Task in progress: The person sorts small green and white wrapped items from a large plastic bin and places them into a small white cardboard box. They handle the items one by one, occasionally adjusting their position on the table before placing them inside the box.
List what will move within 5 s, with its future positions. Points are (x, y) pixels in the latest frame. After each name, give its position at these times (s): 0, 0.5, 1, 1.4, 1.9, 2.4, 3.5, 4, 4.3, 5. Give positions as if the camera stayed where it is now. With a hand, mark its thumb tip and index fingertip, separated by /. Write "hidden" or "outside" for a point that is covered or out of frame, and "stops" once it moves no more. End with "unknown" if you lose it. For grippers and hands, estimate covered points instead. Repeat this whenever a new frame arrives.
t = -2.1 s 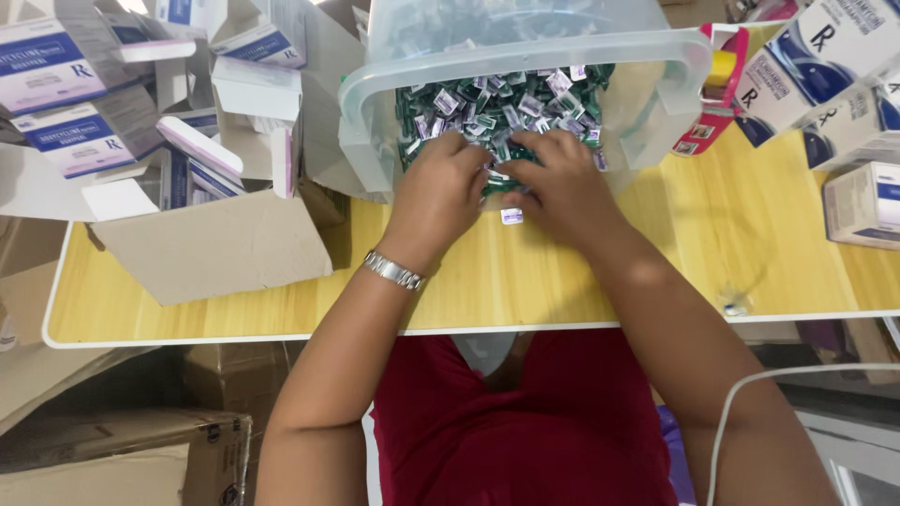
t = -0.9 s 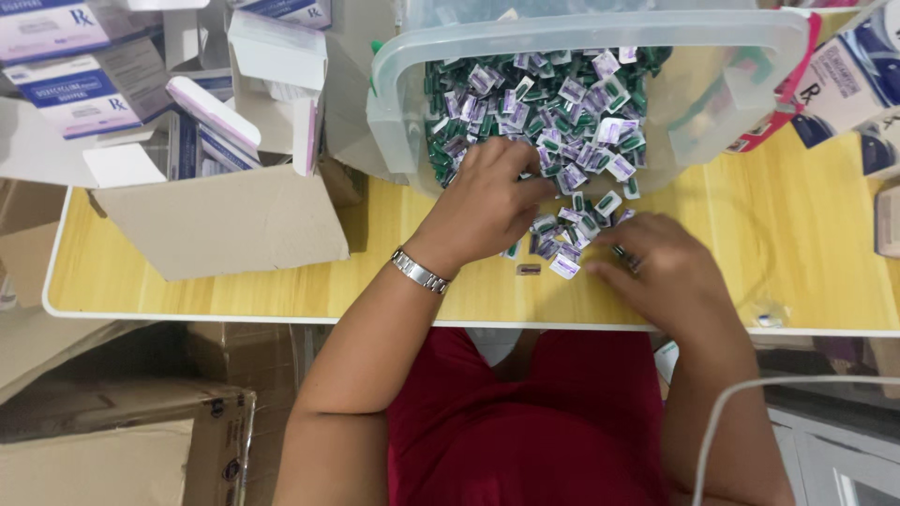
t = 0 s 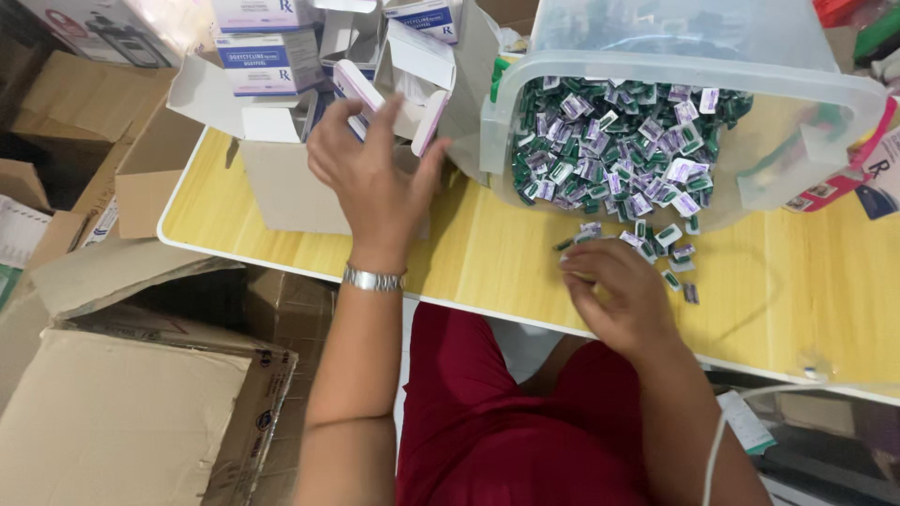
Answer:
small white cardboard box with pink-edged lid: (413, 96) (532, 249) (592, 281) (524, 236) (527, 234) (532, 232) (528, 226) stops
scooped heap of green and white capsule packets: (644, 246) (644, 246) (644, 246) (644, 246) (639, 246) (634, 244) (687, 230) stops
handful of green and white capsule packets: hidden hidden hidden hidden hidden hidden (716, 289) (661, 297) (666, 293) (678, 285)
left hand: (435, 149)/(397, 112) (578, 286)/(558, 266) (599, 323)/(599, 249) (566, 295)/(503, 213) (527, 286)/(504, 181) (543, 283)/(502, 191) (602, 291)/(630, 269) (651, 295)/(664, 276) (649, 299)/(656, 270) (639, 276)/(652, 253)
right hand: (569, 279)/(572, 266) (546, 303)/(578, 245) (591, 315)/(626, 210) (590, 265)/(610, 214) (596, 285)/(597, 251) (642, 246)/(641, 238) (732, 275)/(720, 270) (724, 277)/(666, 259) (743, 277)/(736, 275) (667, 282)/(677, 273)

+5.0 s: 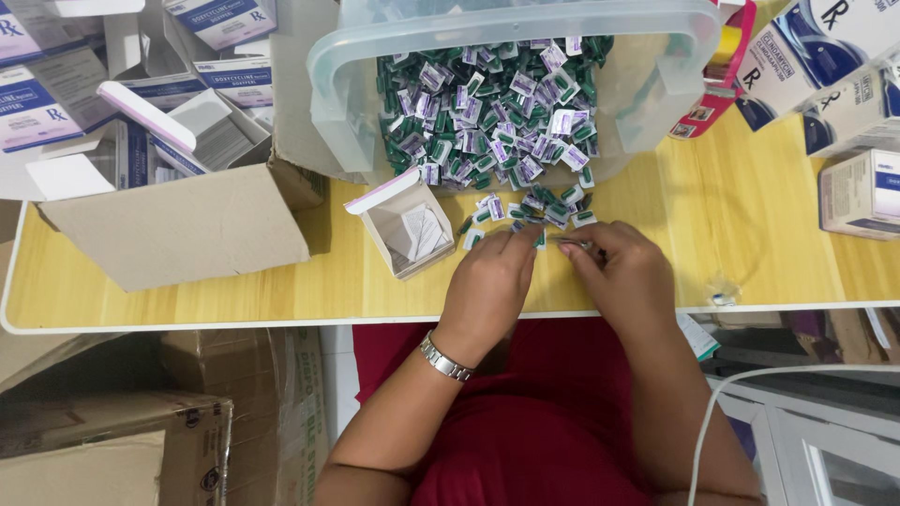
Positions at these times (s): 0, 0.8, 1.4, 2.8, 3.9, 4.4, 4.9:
scooped heap of green and white capsule packets: (546, 211) (546, 211) (546, 211) (546, 211) (533, 217) (528, 206) (528, 206)
handful of green and white capsule packets: (579, 246) (576, 237) (545, 250) (425, 214) (413, 235) stops
handful of green and white capsule packets: hidden hidden hidden hidden hidden (567, 219) (594, 202)
left hand: (532, 253)/(539, 227) (529, 249)/(528, 234) (526, 253)/(521, 237) (434, 246)/(381, 198) (520, 284)/(524, 254) (522, 250)/(534, 224) (533, 250)/(535, 231)
right hand: (564, 249)/(572, 238) (617, 215)/(583, 205) (607, 223)/(542, 213) (470, 172)/(420, 172) (555, 251)/(566, 209) (562, 228)/(566, 213) (595, 209)/(590, 202)

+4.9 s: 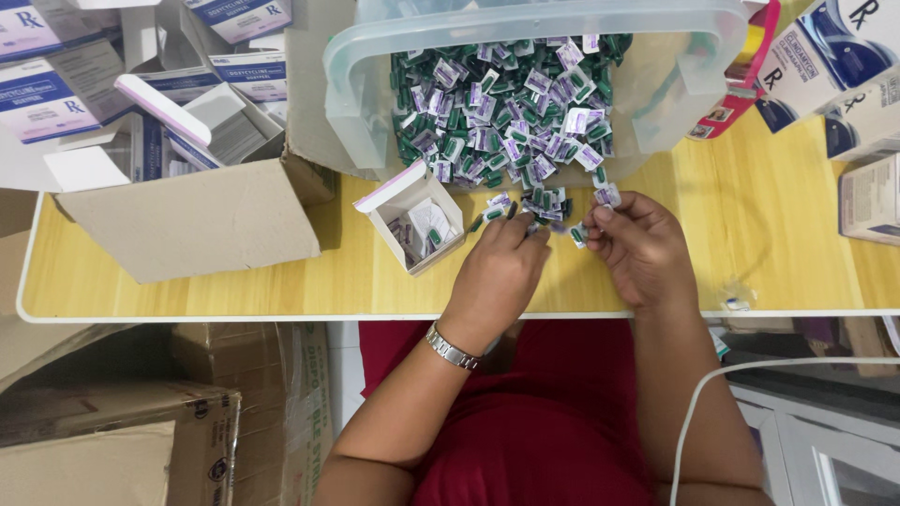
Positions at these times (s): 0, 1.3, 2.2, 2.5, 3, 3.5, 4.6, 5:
handful of green and white capsule packets: (605, 204) (590, 232) (575, 236) (592, 231) (596, 235) (636, 230) (595, 240) (417, 220)
left hand: (542, 251)/(544, 233) (535, 252)/(556, 221) (552, 258)/(548, 251) (549, 251)/(545, 243) (552, 256)/(550, 242) (548, 257)/(551, 250) (519, 295)/(508, 298) (448, 243)/(378, 196)
right hand: (606, 211)/(601, 204) (577, 244)/(586, 216) (572, 248)/(578, 229) (591, 236)/(597, 228) (596, 239)/(606, 230) (685, 205)/(633, 182) (586, 247)/(595, 231) (431, 226)/(427, 203)

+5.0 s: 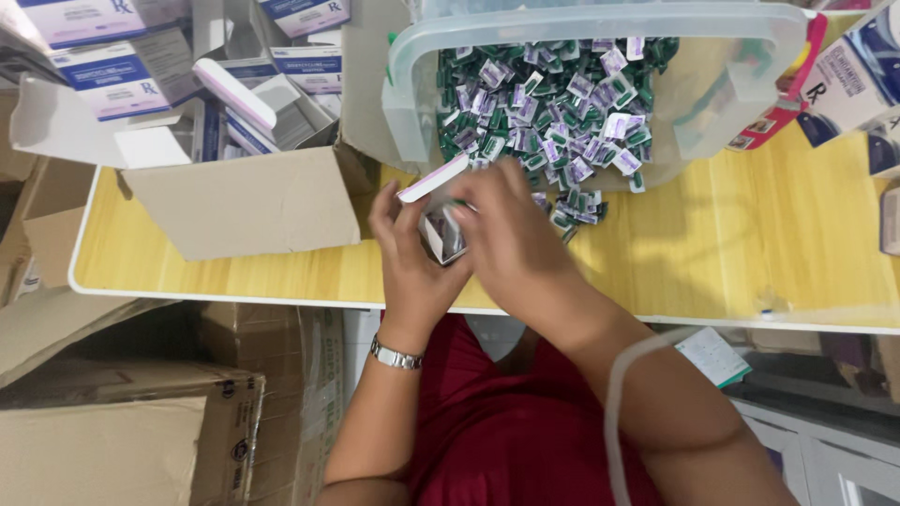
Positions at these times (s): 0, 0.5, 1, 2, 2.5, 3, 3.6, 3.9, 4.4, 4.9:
small white cardboard box with pink-edged lid: (442, 219) (427, 208) (451, 224) stops
handful of green and white capsule packets: (456, 214) (451, 224) (446, 233) (448, 225) hidden hidden hidden hidden hidden hidden
handful of green and white capsule packets: hidden hidden (583, 209) (636, 216) (646, 228) (667, 243) (629, 236) (630, 239) (630, 232) (701, 212)
left hand: (480, 240)/(418, 189) (452, 239)/(401, 222) (482, 245)/(409, 216) (492, 257)/(402, 201) stops
right hand: (469, 221)/(466, 198) (434, 241)/(403, 211) (574, 245)/(583, 202) (657, 208)/(651, 195) (688, 198)/(631, 183) (623, 249)/(625, 215) (616, 251)/(626, 230) (615, 249)/(634, 234) (623, 245)/(630, 221) (717, 197)/(706, 199)

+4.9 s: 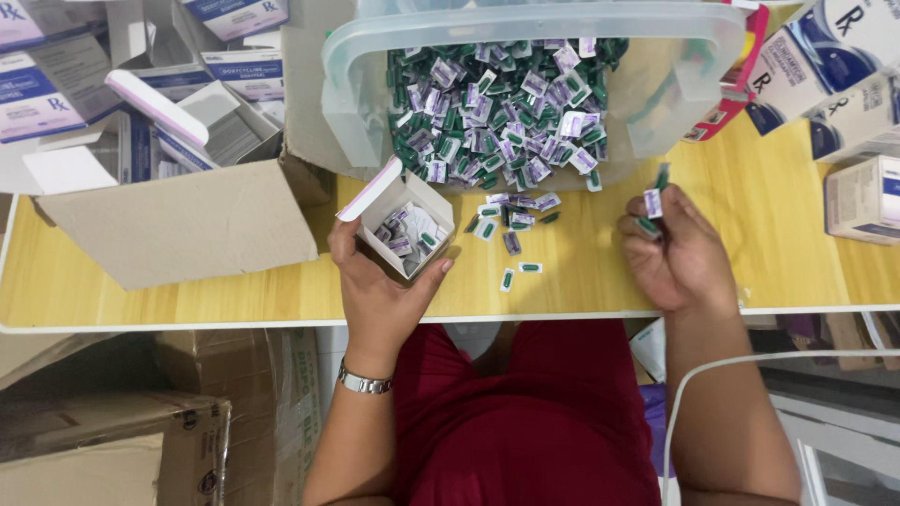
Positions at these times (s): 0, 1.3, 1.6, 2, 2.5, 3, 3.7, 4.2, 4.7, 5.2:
handful of green and white capsule packets: (652, 208) (483, 233) (399, 236) (410, 236) (408, 234) (408, 234) hidden hidden hidden hidden
handful of green and white capsule packets: hidden hidden hidden hidden (530, 220) (569, 216) (581, 199) (570, 214) (563, 227) (604, 214)
left hand: (448, 262)/(354, 216) (445, 259)/(368, 221) (430, 245)/(362, 232) (457, 260)/(363, 229) (451, 309)/(387, 325) (521, 252)/(539, 215) (520, 252)/(541, 223) (540, 222)/(535, 198) (539, 215)/(546, 198) (529, 235)/(539, 221)
right hand: (667, 192)/(656, 194) (472, 212)/(477, 204) (362, 228)/(358, 220) (503, 245)/(496, 204) (545, 231)/(540, 218) (555, 218)/(557, 208) (615, 188)/(592, 171) (614, 188)/(582, 174) (591, 213)/(560, 198) (648, 200)/(608, 183)

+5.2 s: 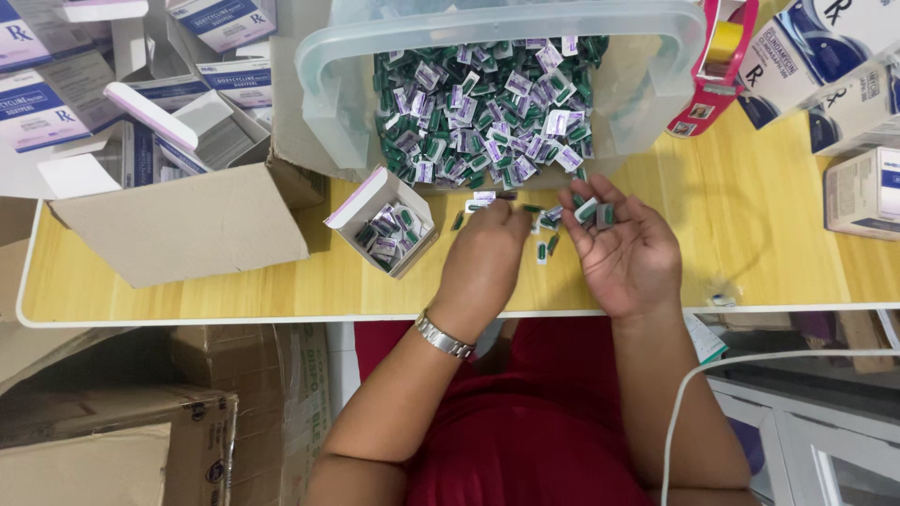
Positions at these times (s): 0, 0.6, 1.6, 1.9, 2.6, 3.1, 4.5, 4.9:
handful of green and white capsule packets: (592, 212) (480, 219) (398, 228) hidden hidden hidden hidden hidden
few green and white capsule packets: (547, 236) hidden (548, 239) (553, 240) (564, 246) (550, 248) (394, 227) (394, 227)
left hand: (515, 235)/(524, 220) (449, 270)/(431, 279) (529, 263)/(535, 214) (529, 246)/(548, 207) (540, 252)/(543, 243) (502, 249)/(503, 231) (488, 267)/(486, 234) (482, 240)/(490, 195)
right hand: (634, 198)/(596, 182) (490, 220)/(481, 192) (542, 269)/(551, 210) (548, 255)/(547, 229) (553, 255)/(568, 235) (541, 257)/(545, 233) (517, 215)/(508, 194) (516, 223)/(509, 196)

